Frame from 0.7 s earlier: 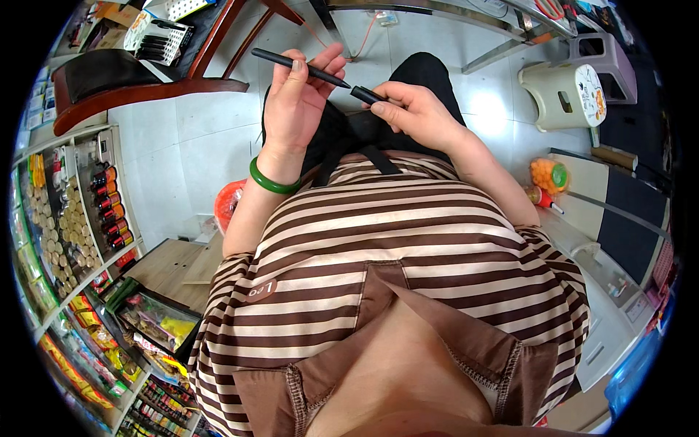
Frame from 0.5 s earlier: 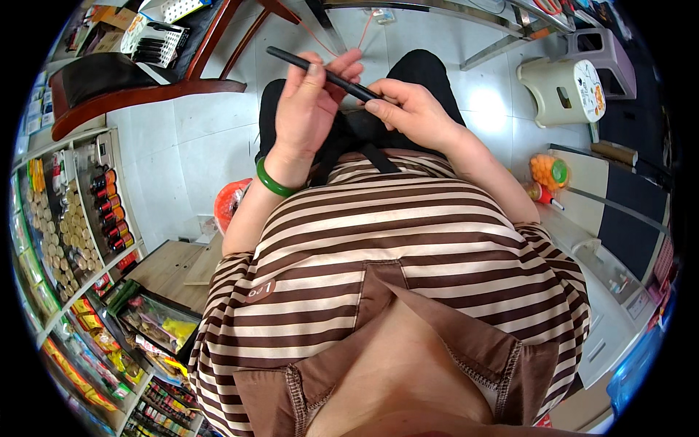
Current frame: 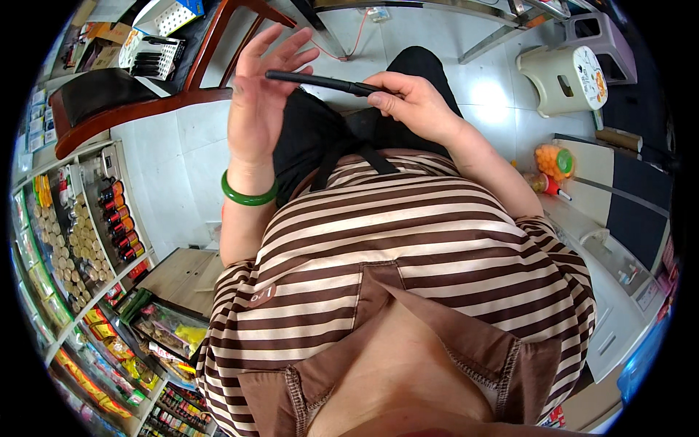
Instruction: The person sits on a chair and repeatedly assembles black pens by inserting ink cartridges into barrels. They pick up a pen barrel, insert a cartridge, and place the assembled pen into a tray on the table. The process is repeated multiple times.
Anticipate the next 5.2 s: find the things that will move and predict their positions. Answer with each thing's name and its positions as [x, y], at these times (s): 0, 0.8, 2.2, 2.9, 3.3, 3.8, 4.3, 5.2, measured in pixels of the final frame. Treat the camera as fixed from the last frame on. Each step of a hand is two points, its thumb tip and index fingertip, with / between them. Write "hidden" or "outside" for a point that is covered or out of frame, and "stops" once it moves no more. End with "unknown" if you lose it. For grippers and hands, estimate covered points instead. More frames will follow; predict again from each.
black pen: [315, 80] [339, 101] [140, 54] [152, 53] hidden hidden hidden hidden
black pen cap: [369, 91] [384, 88] hidden hidden hidden hidden hidden hidden
left hand: [235, 78]/[281, 28] [328, 87]/[340, 101] [145, 53]/[139, 54] [144, 53]/[140, 54] [150, 54]/[139, 46] [148, 59]/[139, 49] [150, 52]/[132, 50] [268, 91]/[263, 83]
right hand: [370, 100]/[362, 94] [386, 90]/[385, 85] [394, 79]/[391, 76] [398, 82]/[397, 80] [400, 82]/[398, 80] [400, 83]/[399, 81] [386, 79]/[390, 79] [537, 173]/[537, 174]

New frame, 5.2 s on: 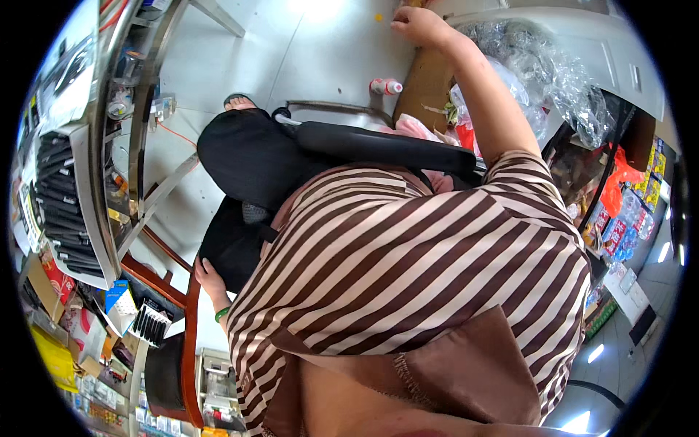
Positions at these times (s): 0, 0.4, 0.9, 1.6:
small pink and white bottle: [386, 86] [386, 86] [384, 86] [289, 52]
left hand: [205, 258]/[198, 255] [210, 273]/[214, 286] [265, 296]/[265, 304] [262, 249]/[260, 255]
right hand: [390, 26]/[392, 22] [390, 88]/[397, 88] [384, 92]/[392, 90] [311, 52]/[307, 41]

